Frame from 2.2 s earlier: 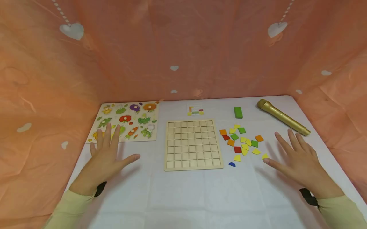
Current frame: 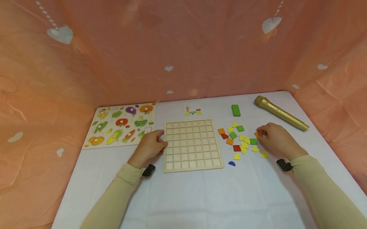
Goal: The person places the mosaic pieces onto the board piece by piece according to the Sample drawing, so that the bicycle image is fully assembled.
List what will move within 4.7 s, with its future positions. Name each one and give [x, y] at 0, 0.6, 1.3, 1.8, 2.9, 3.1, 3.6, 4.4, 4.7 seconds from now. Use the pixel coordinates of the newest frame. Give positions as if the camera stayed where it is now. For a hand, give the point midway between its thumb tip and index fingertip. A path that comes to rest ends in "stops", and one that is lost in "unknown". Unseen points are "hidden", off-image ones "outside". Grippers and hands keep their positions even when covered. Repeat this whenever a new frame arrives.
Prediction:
orange square tile: [258, 134] [258, 133] [205, 127] [178, 135] [177, 137] stops
right hand: [255, 136] [254, 134] [203, 126] [175, 135] [173, 136] [172, 137] [172, 137] [198, 138] [222, 142]

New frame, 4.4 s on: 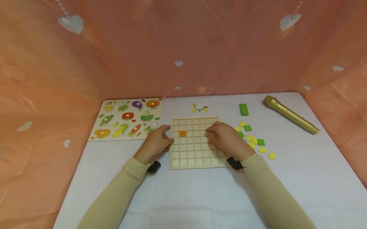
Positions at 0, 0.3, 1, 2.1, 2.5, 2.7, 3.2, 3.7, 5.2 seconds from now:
orange square tile: hidden hidden [235, 140] [213, 137] [191, 137] [185, 139] [183, 139] stops
right hand: [205, 135] [229, 141] [235, 143] [210, 138] [189, 138] [183, 139] [181, 140] stops

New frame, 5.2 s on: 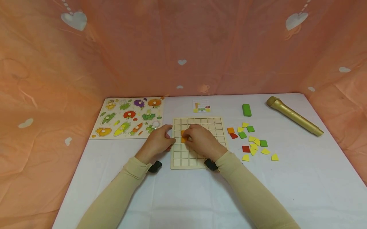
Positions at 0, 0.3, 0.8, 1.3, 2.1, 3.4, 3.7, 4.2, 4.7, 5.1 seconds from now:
orange square tile: [231, 130] [231, 130] [231, 130] [230, 130] [230, 131] [203, 140] [191, 143] [185, 146] stops
right hand: [182, 140] [191, 135] [226, 128] [230, 129] [228, 131] [202, 140] [189, 145] [183, 146] stops

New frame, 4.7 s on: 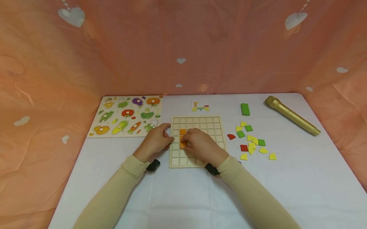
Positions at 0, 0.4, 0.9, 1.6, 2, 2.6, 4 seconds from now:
right hand: [181, 146] [181, 146] [181, 146] [181, 147] [181, 147] [181, 147] [241, 141]

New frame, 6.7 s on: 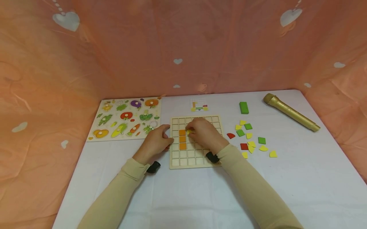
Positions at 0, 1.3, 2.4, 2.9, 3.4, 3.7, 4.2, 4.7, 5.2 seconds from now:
yellow quarter-circle tile: [273, 155] [273, 155] [273, 155] [273, 155] [273, 155] [273, 155] [266, 156] [203, 151] [177, 153]
right hand: [186, 132] [185, 133] [190, 129] [235, 144] [269, 155] [270, 156] [262, 158] [203, 152] [176, 154]

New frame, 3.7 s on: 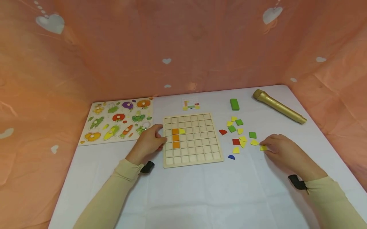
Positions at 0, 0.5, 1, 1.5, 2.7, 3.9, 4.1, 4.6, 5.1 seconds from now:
yellow quarter-circle tile: [263, 148] [257, 150] [196, 148] [170, 152] stops
right hand: [260, 149] [254, 152] [196, 150] [170, 153] [169, 155] [168, 155] [168, 155] [169, 154] [183, 149]

